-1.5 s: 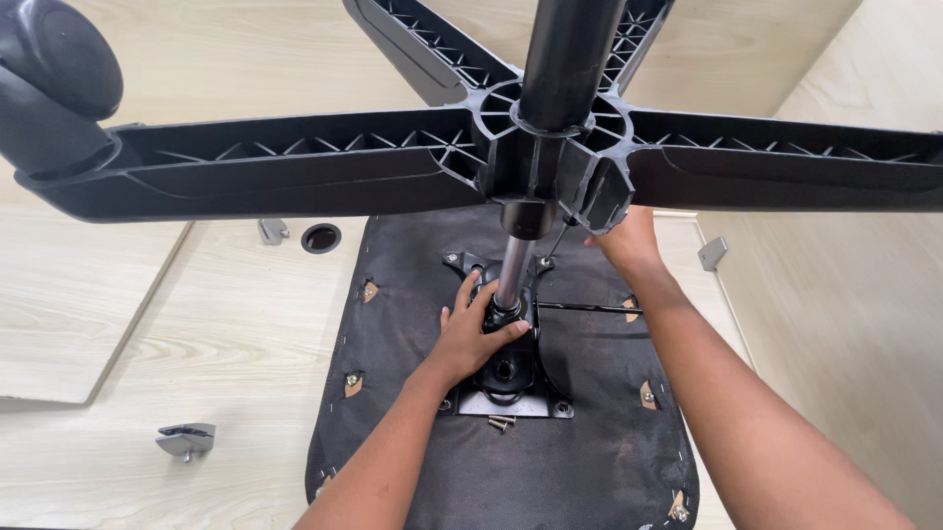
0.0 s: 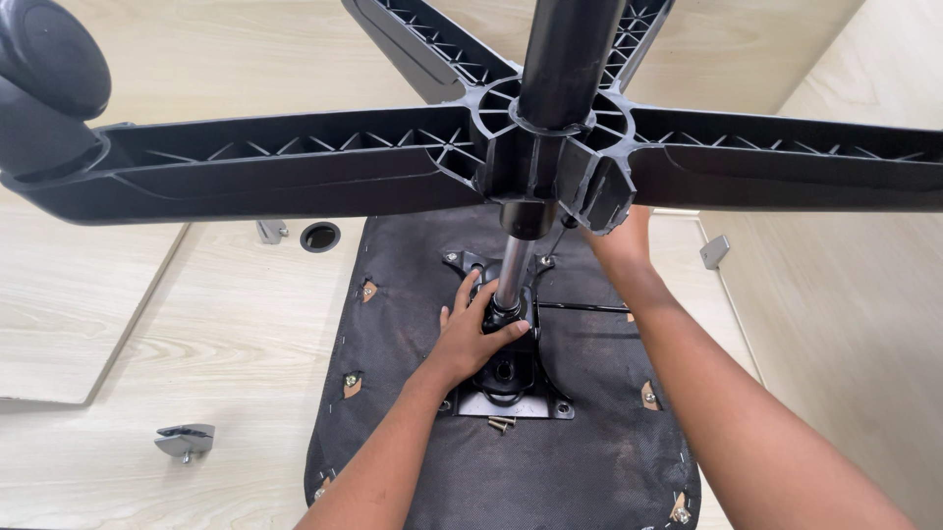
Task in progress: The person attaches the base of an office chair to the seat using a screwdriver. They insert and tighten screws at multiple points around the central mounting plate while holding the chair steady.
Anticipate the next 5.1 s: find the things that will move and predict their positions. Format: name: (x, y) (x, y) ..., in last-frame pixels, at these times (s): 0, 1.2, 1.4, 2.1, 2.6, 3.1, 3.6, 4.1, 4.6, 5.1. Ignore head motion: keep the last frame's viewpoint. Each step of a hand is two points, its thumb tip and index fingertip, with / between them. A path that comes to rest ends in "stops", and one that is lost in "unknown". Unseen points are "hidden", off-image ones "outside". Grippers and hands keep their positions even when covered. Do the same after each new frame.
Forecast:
black-handled screwdriver: (569, 222) (577, 230) (569, 227) (569, 227) (571, 239) (579, 247) (576, 251) (580, 247) (574, 235) (572, 242)
right hand: (583, 199)/(587, 180) (609, 197)/(617, 191) (591, 194)/(591, 179) (586, 207)/(580, 202) (586, 229)/(590, 219) (591, 230)/(611, 213) (583, 245)/(608, 220) (589, 236)/(604, 221) (592, 221)/(587, 233) (581, 225)/(594, 221)

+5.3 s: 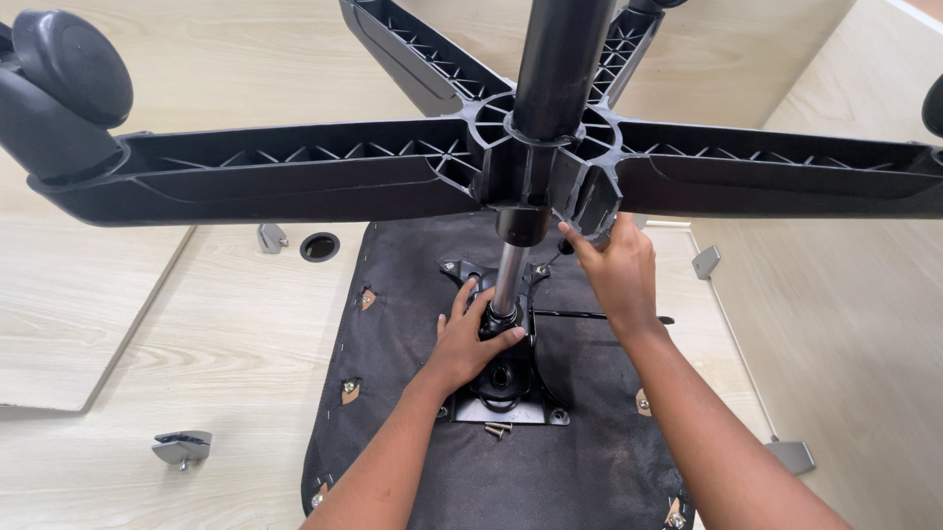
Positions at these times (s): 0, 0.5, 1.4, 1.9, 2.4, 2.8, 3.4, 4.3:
right hand: (569, 232)/(596, 240) (583, 236)/(592, 237) (588, 225)/(602, 216) (604, 226)/(611, 207) (606, 219)/(611, 201) (595, 227)/(603, 232) (601, 233)/(600, 217) (591, 231)/(601, 214)

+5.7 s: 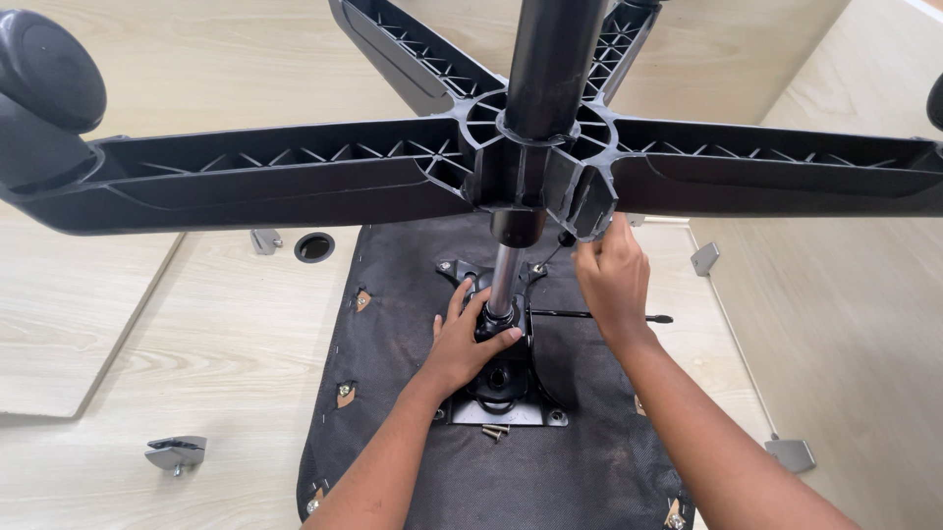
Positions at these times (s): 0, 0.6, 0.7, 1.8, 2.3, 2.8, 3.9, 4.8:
right hand: (586, 233)/(589, 229) (588, 228)/(596, 234) (593, 233)/(599, 229) (601, 226)/(616, 204) (603, 231)/(606, 209) (604, 230)/(613, 222) (597, 230)/(601, 216) (591, 229)/(595, 225)

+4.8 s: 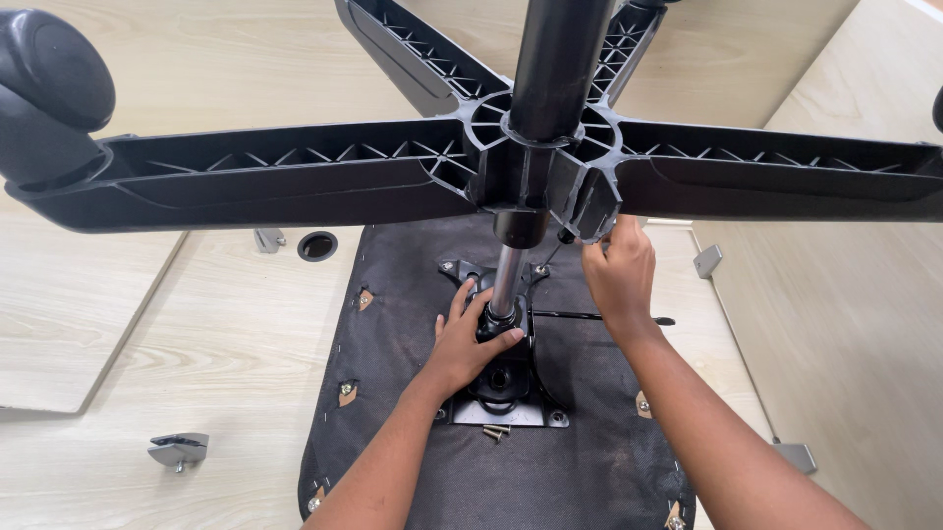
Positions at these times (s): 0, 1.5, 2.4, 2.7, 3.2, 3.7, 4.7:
right hand: (592, 230)/(596, 226) (579, 226)/(592, 238) (588, 229)/(599, 243) stops

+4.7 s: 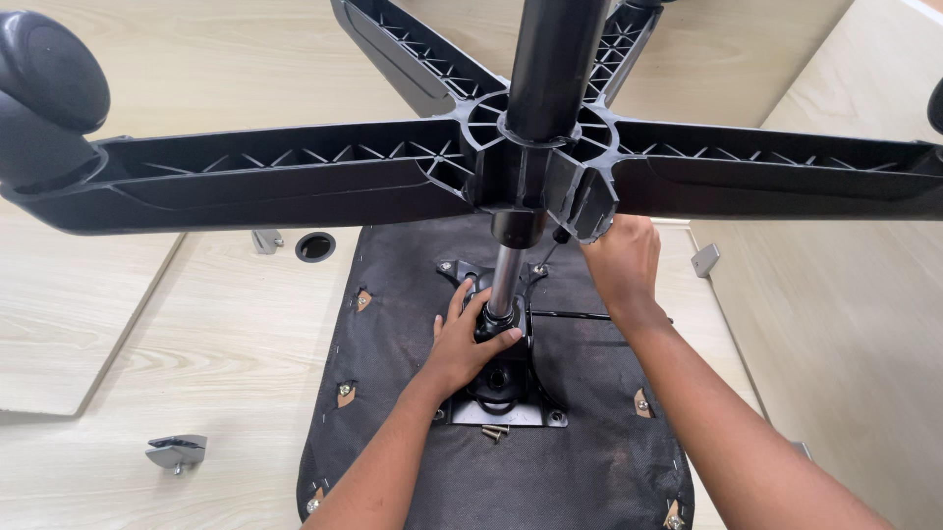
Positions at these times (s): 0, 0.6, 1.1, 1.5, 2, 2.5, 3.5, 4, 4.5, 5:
right hand: (582, 218)/(595, 246) (583, 214)/(598, 244) (596, 233)/(603, 250) (604, 224)/(609, 249) (585, 212)/(595, 244) (580, 228)/(581, 236) (586, 222)/(584, 236) (596, 219)/(606, 246) (598, 216)/(605, 239) (606, 227)/(599, 238)

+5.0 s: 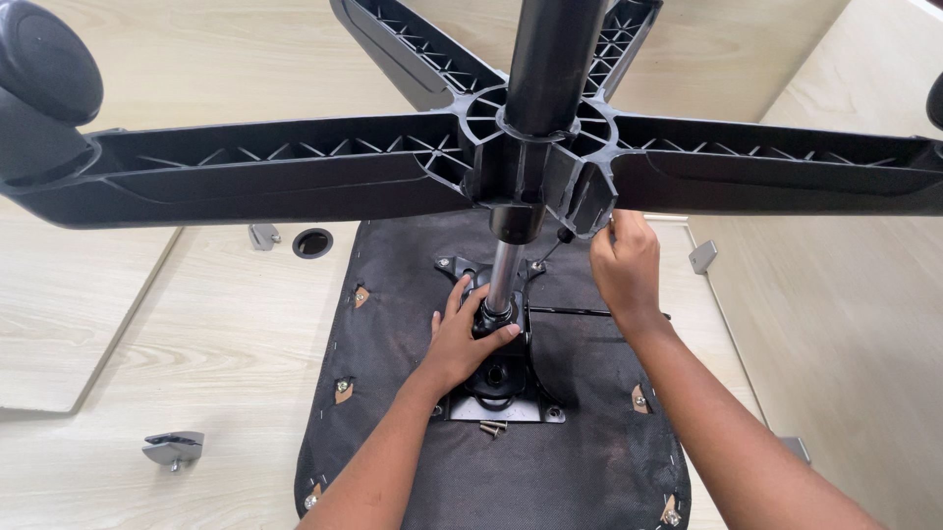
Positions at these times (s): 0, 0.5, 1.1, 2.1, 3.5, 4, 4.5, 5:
black-handled screwdriver: (566, 236) (570, 239) (565, 232) (563, 232) (590, 239) (615, 242) (631, 252) (636, 283)
small metal screw: (535, 266) (536, 264) (537, 265) (537, 265) (536, 264) (539, 263) (543, 263) (558, 310)
left hand: (518, 329)/(494, 288) (517, 329)/(494, 286) (518, 329)/(493, 286) (518, 329)/(493, 285) (518, 329)/(492, 285) (518, 328)/(492, 285) (519, 329)/(494, 285) (551, 359)/(505, 322)
right hand: (606, 224)/(599, 234) (597, 218)/(595, 210) (593, 221)/(589, 223) (597, 222)/(595, 229) (610, 213)/(629, 208) (648, 214)/(657, 224) (677, 229)/(675, 240) (678, 247)/(675, 260)

